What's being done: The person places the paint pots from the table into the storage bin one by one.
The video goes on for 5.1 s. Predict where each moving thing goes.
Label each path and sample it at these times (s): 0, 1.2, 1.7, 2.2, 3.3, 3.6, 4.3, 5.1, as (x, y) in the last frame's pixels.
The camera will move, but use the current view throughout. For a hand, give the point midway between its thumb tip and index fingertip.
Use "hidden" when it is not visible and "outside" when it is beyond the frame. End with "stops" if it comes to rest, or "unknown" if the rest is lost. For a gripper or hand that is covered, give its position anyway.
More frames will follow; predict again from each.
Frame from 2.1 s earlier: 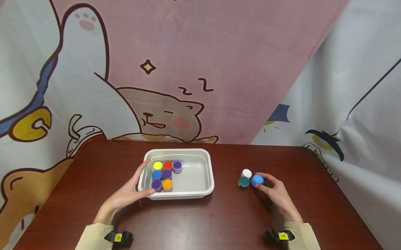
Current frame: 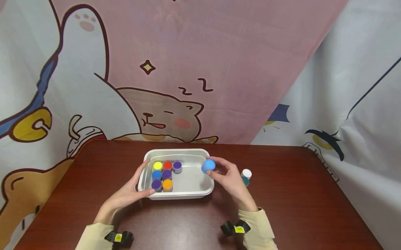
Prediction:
light blue paint pot: (209, 166) (179, 168) (179, 173) (179, 175) stops
right hand: (212, 166) (181, 170) (183, 174) (184, 176) (188, 168) (197, 168) (229, 170) (250, 175)

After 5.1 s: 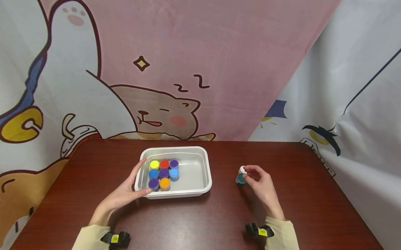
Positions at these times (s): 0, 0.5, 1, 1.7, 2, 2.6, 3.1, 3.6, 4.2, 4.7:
dark teal paint pot: (241, 179) (241, 179) (241, 179) (238, 175) (235, 171) (224, 167) (210, 165) (193, 169) (177, 175) (176, 178)
right hand: (248, 172) (247, 177) (246, 178) (243, 173) (240, 170) (230, 165) (215, 164) (197, 167) (181, 175) (179, 178)

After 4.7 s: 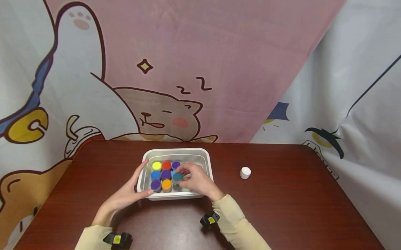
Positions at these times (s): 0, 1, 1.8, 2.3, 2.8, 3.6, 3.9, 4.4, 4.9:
right hand: (181, 180) (181, 184) (193, 174) (210, 172) (229, 169) (252, 169) (252, 171) (251, 173) (250, 173)

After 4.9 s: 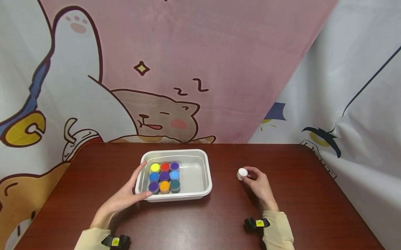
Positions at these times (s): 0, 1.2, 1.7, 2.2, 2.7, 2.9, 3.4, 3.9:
white paint pot: (242, 174) (224, 168) (213, 169) (200, 174) (188, 173) (183, 169) stops
right hand: (248, 173) (228, 167) (218, 169) (205, 174) (193, 174) (188, 169) stops

